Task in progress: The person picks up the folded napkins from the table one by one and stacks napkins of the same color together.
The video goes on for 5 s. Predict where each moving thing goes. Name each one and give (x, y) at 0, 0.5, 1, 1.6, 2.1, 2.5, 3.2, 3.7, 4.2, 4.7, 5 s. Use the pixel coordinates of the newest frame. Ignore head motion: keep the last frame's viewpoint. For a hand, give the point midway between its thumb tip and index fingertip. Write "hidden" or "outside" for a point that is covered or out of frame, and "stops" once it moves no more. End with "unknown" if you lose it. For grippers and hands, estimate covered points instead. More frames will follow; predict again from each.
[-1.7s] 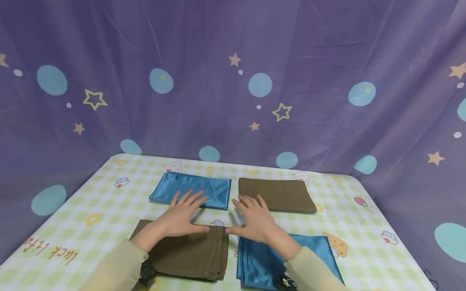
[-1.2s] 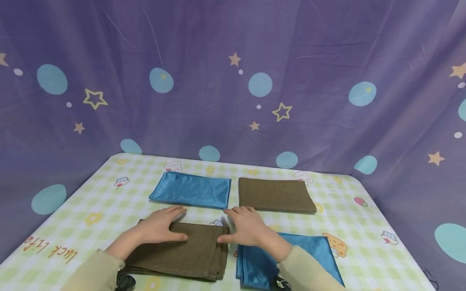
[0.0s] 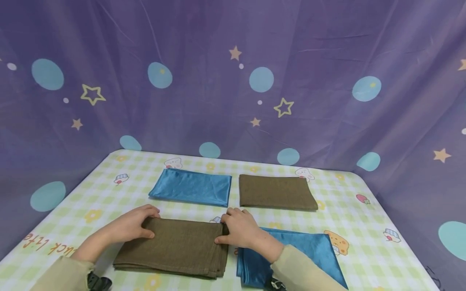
folded brown napkin: (178, 247) (177, 246) (179, 243) (183, 234) (189, 227) (193, 217) (203, 204) (218, 194) (234, 191) (246, 187) (251, 186)
left hand: (154, 229) (151, 228) (152, 224) (153, 215) (156, 208) (157, 203) (163, 194) (179, 183) (198, 178) (209, 172) (214, 169)
right hand: (212, 233) (212, 230) (212, 226) (215, 216) (220, 206) (225, 198) (235, 187) (249, 179) (265, 174) (276, 169) (280, 167)

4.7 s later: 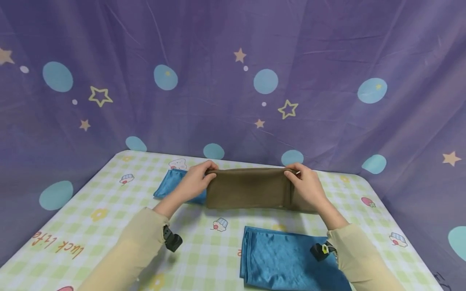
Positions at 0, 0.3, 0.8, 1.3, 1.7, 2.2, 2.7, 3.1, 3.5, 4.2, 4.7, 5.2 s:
folded brown napkin: (250, 188) (255, 187) (262, 184) (271, 183) (277, 184) (281, 186) (283, 188) (282, 189) stops
left hand: (213, 173) (218, 170) (224, 165) (234, 163) (242, 164) (246, 167) (247, 168) (247, 170) (245, 172) (243, 175) (241, 182) (241, 191)
right hand: (279, 171) (283, 169) (291, 165) (299, 163) (306, 162) (308, 166) (308, 169) (307, 172) (305, 175) (303, 184) (304, 190) (311, 197)

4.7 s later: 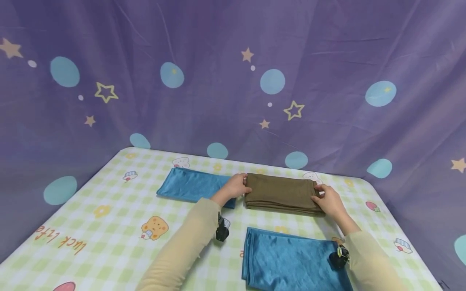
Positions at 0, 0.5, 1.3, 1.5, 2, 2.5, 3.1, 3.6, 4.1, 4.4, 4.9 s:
folded blue satin napkin: (294, 263) (294, 263) (294, 263) (294, 263) (294, 263) (294, 264) (294, 263) (292, 265) (290, 260) (287, 254) (281, 245)
left hand: (245, 182) (245, 192) (249, 221) (250, 229) (252, 234) (250, 238) (250, 232) (249, 233) (245, 235) (244, 227) (238, 219)
right hand: (308, 192) (315, 199) (319, 230) (319, 234) (319, 243) (320, 246) (320, 246) (318, 246) (317, 240) (313, 234) (309, 227)

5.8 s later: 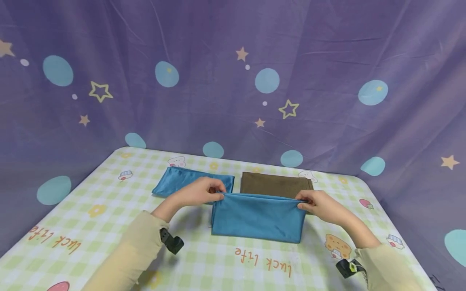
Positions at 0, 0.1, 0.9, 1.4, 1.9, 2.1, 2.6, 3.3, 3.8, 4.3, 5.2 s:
folded blue satin napkin: (258, 217) (256, 214) (237, 196) (222, 192) (210, 186) (206, 185) (198, 180) stops
left hand: (220, 197) (217, 195) (197, 175) (184, 168) (174, 160) (170, 157) (163, 154) (159, 150) (164, 153) (167, 154) (170, 159)
right hand: (290, 205) (288, 202) (268, 186) (254, 182) (242, 176) (239, 175) (232, 170) (226, 170) (225, 169) (225, 171) (224, 179)

